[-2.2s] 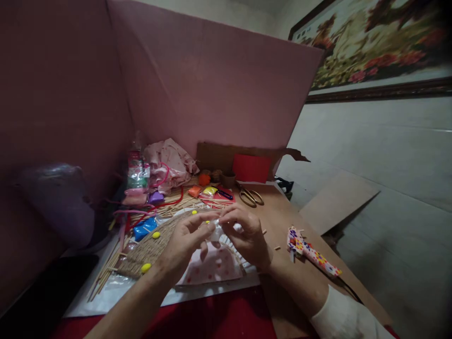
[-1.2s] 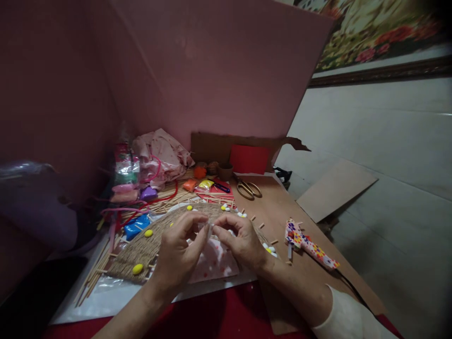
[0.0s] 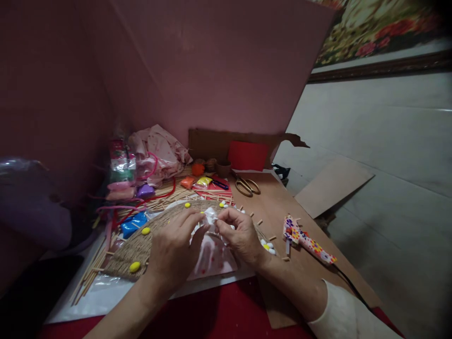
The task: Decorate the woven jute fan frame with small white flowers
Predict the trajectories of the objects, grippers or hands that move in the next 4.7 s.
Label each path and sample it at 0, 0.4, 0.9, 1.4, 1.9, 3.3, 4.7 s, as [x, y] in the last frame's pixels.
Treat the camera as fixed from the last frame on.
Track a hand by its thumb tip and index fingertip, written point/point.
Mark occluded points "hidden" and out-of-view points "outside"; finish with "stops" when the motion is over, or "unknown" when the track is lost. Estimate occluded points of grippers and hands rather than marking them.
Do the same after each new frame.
left hand: [205, 225]/[207, 221] [206, 226]/[209, 232] [206, 228]/[215, 223] [207, 230]/[209, 229] [204, 234]/[207, 234] [206, 220]/[196, 220] [206, 220]/[196, 224]
right hand: [216, 222]/[218, 228] [216, 224]/[216, 230] [215, 223]/[217, 229] [216, 230]/[213, 235] [216, 235]/[212, 239] [212, 232]/[209, 226] [213, 232]/[214, 224]

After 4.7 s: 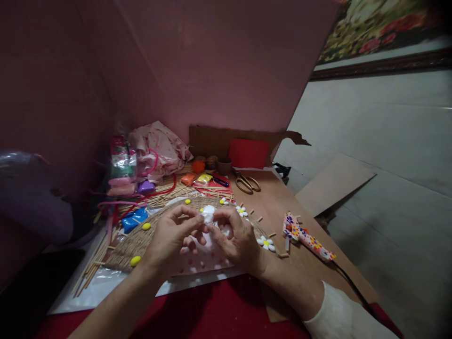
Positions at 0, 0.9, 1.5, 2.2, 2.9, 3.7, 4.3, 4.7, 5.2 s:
plastic packet of white clay: [208, 215] [207, 219] [205, 216] [213, 224] [213, 229] [212, 230] [209, 241] [209, 244] [207, 233]
left hand: [206, 215]/[196, 219] [209, 219]/[199, 228] [207, 226]/[202, 234] [210, 226]/[212, 225] [207, 234]/[209, 238] [212, 232]/[208, 235] [212, 247]/[207, 246] [205, 251]/[206, 252] [202, 225]/[197, 226]
right hand: [213, 228]/[214, 219] [219, 223]/[215, 219] [220, 222]/[215, 223] [219, 226]/[219, 233] [217, 237]/[217, 243] [219, 235]/[219, 242] [219, 246]/[219, 255] [220, 253]/[219, 259] [220, 236]/[220, 242]

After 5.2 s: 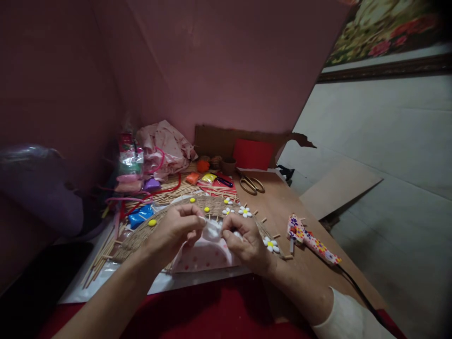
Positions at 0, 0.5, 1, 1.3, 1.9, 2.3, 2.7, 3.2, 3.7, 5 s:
plastic packet of white clay: [213, 231] [213, 228] [225, 230] [225, 232] [212, 219] [213, 217] [212, 217] [215, 220] [213, 215] [212, 223]
lump of white clay: hidden [175, 196] [227, 221] [233, 217] [244, 211] [252, 207] [254, 206] hidden hidden [231, 216]
left hand: [209, 223]/[204, 223] [165, 185]/[163, 195] [225, 236]/[228, 230] [221, 235]/[223, 237] [210, 226]/[208, 210] [212, 223]/[211, 213] [218, 228]/[209, 213] [221, 231]/[212, 216] [217, 226]/[208, 213] [221, 229]/[216, 217]
right hand: [226, 234]/[226, 240] [226, 224]/[226, 230] [225, 218]/[225, 226] [227, 215]/[218, 229] [220, 214]/[222, 222] [241, 199]/[242, 203] [245, 198]/[236, 204] [230, 212]/[228, 212] [235, 212]/[231, 208] [228, 218]/[228, 214]

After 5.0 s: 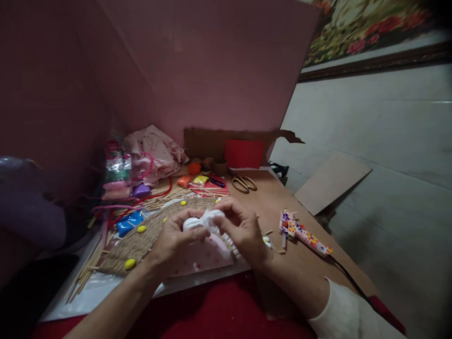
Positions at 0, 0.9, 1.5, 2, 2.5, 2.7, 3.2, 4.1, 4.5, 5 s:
lump of white clay: [218, 216] [221, 214] [227, 209] [232, 205] [220, 217] [227, 208] [231, 204] [224, 209] [235, 203] [219, 219]
right hand: [214, 218]/[214, 214] [218, 216]/[219, 211] [222, 212]/[222, 209] [226, 209]/[227, 204] [218, 216]/[218, 211] [225, 211]/[224, 207] [232, 202]/[231, 192] [220, 219]/[222, 201] [226, 210]/[229, 204] [216, 219]/[218, 214]

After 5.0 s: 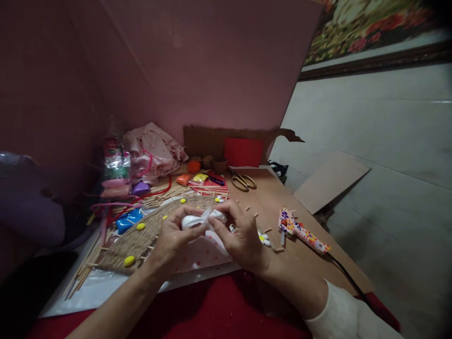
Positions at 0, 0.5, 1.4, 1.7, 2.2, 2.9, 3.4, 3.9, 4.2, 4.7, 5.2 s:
lump of white clay: [218, 217] [221, 214] [231, 208] [235, 205] [236, 208] [227, 217] [231, 220] [228, 229] [236, 221] [219, 237] [220, 233]
left hand: [207, 225]/[200, 215] [209, 225]/[202, 216] [207, 225]/[203, 219] [205, 225]/[204, 222] [204, 223]/[204, 228] [204, 222]/[202, 225] [206, 222]/[201, 226] [205, 222]/[198, 224] stops
right hand: [215, 216]/[217, 211] [215, 215]/[216, 211] [225, 214]/[227, 206] [226, 212]/[231, 205] [226, 214]/[229, 207] [220, 223]/[222, 217] [224, 227]/[224, 221] [223, 234]/[219, 231] [226, 229]/[227, 223] [221, 239]/[215, 236] [219, 237]/[214, 235]

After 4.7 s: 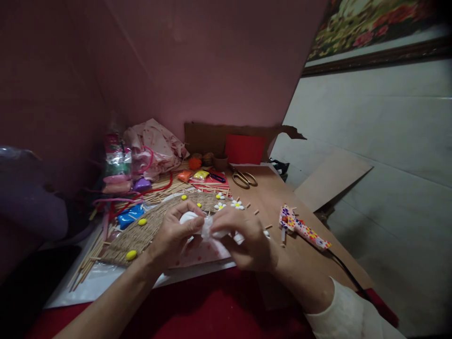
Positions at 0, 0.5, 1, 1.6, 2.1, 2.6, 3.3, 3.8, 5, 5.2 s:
plastic packet of white clay: [195, 223] [193, 222] [198, 225] [200, 230] [200, 228] [195, 222] [197, 223] [198, 226] [205, 216] [208, 220]
lump of white clay: [220, 233] [220, 228] [238, 212] [215, 226] [223, 222] [227, 202] [227, 214] [226, 218] hidden hidden
left hand: [207, 217]/[199, 219] [204, 216]/[197, 217] [205, 215]/[201, 220] [202, 213]/[203, 223] [202, 211]/[204, 223] [195, 204]/[194, 216] [195, 206]/[194, 218] [201, 206]/[201, 221] [207, 218]/[213, 218] [210, 221]/[214, 221]
right hand: [222, 235]/[216, 232] [220, 233]/[215, 230] [229, 220]/[231, 213] [219, 228]/[213, 224] [217, 227]/[214, 224] [228, 199]/[228, 197] [216, 214]/[212, 211] [216, 218]/[214, 220] [217, 215]/[212, 212] [219, 216]/[215, 218]

